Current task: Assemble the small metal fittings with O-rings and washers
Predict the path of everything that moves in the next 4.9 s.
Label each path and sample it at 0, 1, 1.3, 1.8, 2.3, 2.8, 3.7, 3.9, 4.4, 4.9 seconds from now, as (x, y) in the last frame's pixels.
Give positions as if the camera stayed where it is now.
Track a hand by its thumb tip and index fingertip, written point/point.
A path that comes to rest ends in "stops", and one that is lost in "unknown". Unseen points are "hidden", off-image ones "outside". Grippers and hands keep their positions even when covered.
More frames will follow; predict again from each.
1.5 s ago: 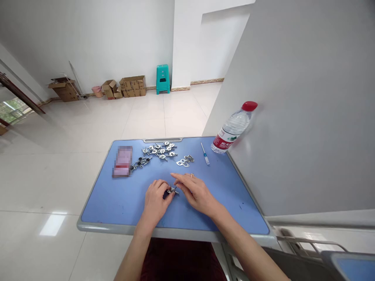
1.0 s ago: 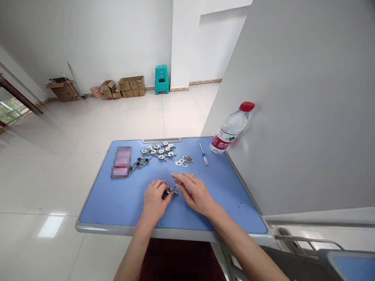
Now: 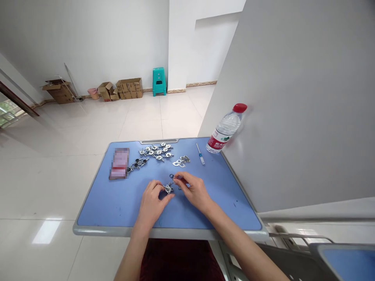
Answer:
small thin screwdriver: (175, 180) (191, 179) (190, 182) (188, 187) (188, 187) (179, 187) (177, 186) (176, 186) (176, 179) (174, 179)
left hand: (171, 193)/(168, 194) (166, 192)/(171, 184) (168, 192)/(170, 188) stops
right hand: (176, 179)/(173, 180) (187, 177)/(184, 181) (188, 183)/(184, 186) (185, 186)/(183, 190) (186, 187)/(183, 191) (174, 189)/(172, 191) (174, 187)/(172, 193) (175, 186)/(174, 193) (173, 183)/(171, 183) (170, 169)/(173, 180)

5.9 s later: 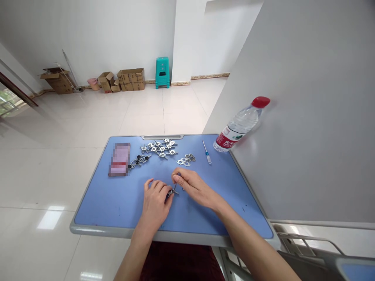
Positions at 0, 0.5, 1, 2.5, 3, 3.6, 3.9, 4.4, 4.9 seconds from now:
right hand: (173, 175)/(175, 185) (173, 180)/(165, 180) (174, 180)/(169, 180) (175, 183)/(166, 180) (174, 183)/(168, 182) (176, 179)/(171, 180) (173, 183)/(167, 187) (172, 185)/(167, 189) (171, 189)/(158, 186)

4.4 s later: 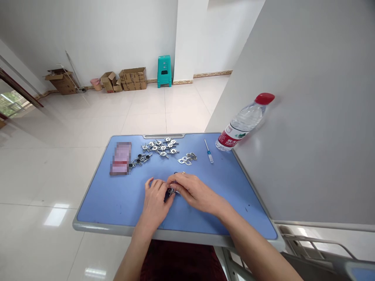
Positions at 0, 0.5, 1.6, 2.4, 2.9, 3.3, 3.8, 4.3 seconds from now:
right hand: (172, 184)/(167, 188) (172, 188)/(158, 184) (172, 190)/(157, 189) (169, 187)/(163, 188) (169, 185)/(162, 187) (170, 187)/(160, 188) (169, 185)/(160, 182) (177, 178)/(171, 176)

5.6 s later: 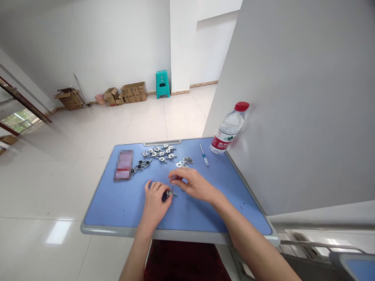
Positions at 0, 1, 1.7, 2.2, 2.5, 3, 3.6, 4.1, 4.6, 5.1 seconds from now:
right hand: (174, 180)/(169, 182) (171, 183)/(170, 183) (172, 178)/(172, 183) (173, 178)/(172, 182) (173, 180)/(165, 182) (170, 181)/(169, 185) (170, 181)/(176, 185) (169, 181)/(179, 185) (171, 179)/(182, 184) (171, 182)/(175, 187)

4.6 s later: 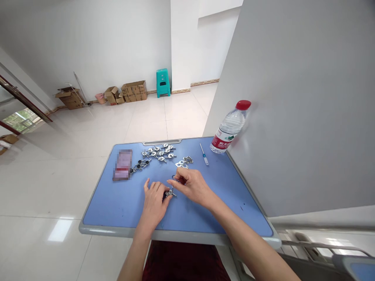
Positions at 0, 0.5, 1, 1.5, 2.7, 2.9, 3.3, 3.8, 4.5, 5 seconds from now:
right hand: (170, 179)/(181, 184) (170, 182)/(174, 187) (171, 182)/(173, 186) (170, 181)/(174, 185) (166, 189)/(167, 193) (165, 188)/(170, 193) (165, 184)/(173, 189) (167, 185)/(162, 187) (165, 186)/(163, 190) (164, 184)/(174, 189)

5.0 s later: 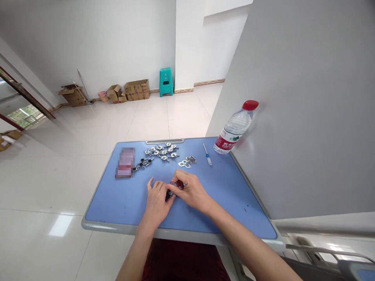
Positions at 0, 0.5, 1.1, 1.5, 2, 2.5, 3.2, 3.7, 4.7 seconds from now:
small thin screwdriver: hidden hidden (173, 187) (174, 186) (173, 186) hidden hidden (180, 183) (178, 186)
right hand: (167, 182)/(177, 188) (169, 185)/(167, 189) (172, 180)/(172, 185) (173, 181)/(171, 185) (173, 181)/(171, 186) (172, 186)/(159, 187) (168, 184)/(167, 188) (178, 174)/(178, 180) (174, 181)/(173, 187)

